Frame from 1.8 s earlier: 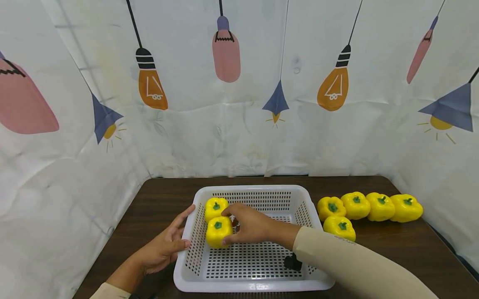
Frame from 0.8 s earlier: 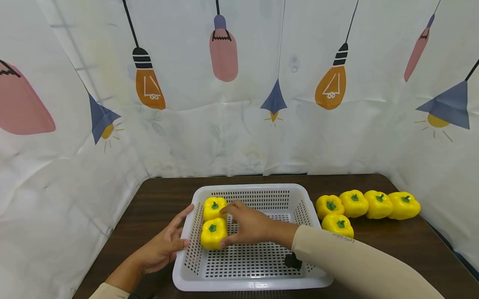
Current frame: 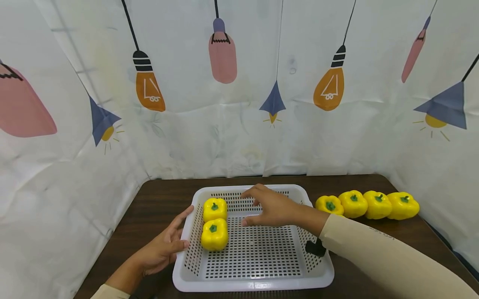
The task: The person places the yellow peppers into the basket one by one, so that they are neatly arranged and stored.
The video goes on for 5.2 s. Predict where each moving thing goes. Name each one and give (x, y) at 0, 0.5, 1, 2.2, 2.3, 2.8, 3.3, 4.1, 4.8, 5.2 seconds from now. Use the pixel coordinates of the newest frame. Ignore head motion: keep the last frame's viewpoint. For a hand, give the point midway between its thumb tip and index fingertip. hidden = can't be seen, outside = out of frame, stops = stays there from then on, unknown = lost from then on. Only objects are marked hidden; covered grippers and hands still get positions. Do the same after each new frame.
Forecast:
yellow bell pepper: (334, 228) (334, 228) (334, 228) (334, 228) (334, 228) (335, 228) (335, 228) (341, 214) (328, 203) (315, 204)
right hand: (233, 212) (252, 201) (280, 198) (334, 216) (335, 219) (337, 225) (338, 227) (342, 213) (330, 202) (316, 203)

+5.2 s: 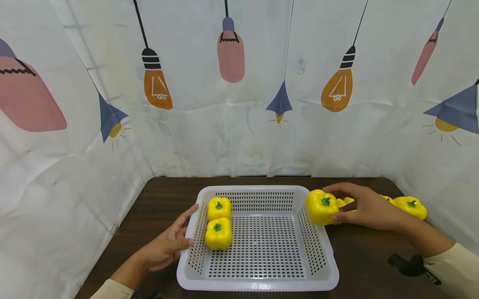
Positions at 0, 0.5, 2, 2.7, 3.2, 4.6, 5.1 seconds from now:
yellow bell pepper: (321, 207) (307, 209) (266, 236) (252, 245) (243, 250) (218, 261) (215, 261)
right hand: (321, 205) (306, 208) (262, 237) (246, 247) (238, 251) (211, 263) (207, 264)

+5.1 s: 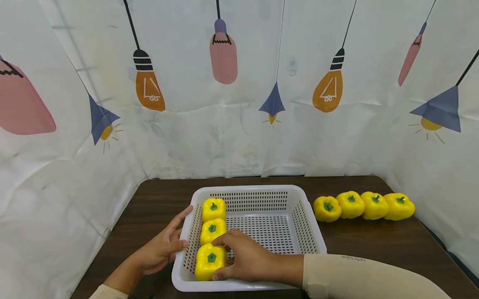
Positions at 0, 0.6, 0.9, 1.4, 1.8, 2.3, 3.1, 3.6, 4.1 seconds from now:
right hand: (203, 265) (203, 266) (205, 263) (219, 259) (241, 248) (269, 227) (329, 190) (353, 185) (367, 185)

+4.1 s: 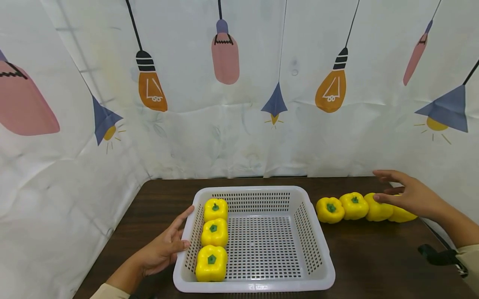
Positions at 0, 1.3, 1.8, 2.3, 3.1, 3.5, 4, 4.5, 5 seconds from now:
yellow bell pepper: (402, 214) (402, 214) (402, 208) (405, 208) (410, 190) (397, 188) (378, 185) (363, 184) (349, 184)
right hand: (372, 186) (398, 195) (400, 204) (408, 205) (416, 188) (400, 185) (378, 182) (363, 182) (348, 180)

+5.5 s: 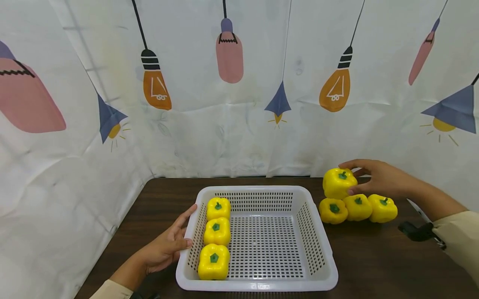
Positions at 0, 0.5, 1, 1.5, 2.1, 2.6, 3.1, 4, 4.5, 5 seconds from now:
yellow bell pepper: (339, 183) (323, 184) (309, 188) (296, 189) (283, 190) (274, 191) (266, 194) (252, 201) (246, 208) (243, 209)
right hand: (338, 181) (321, 182) (307, 185) (293, 186) (279, 188) (269, 189) (260, 192) (246, 201) (239, 207) (235, 209)

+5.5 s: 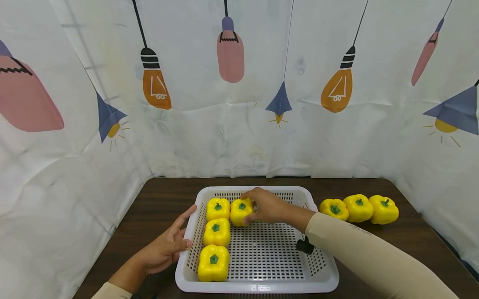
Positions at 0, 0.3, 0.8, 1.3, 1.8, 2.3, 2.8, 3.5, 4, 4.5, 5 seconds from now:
right hand: (234, 212) (233, 213) (236, 209) (254, 196) (280, 190) (309, 184) (333, 180) (357, 189) (371, 195) (375, 202) (378, 206)

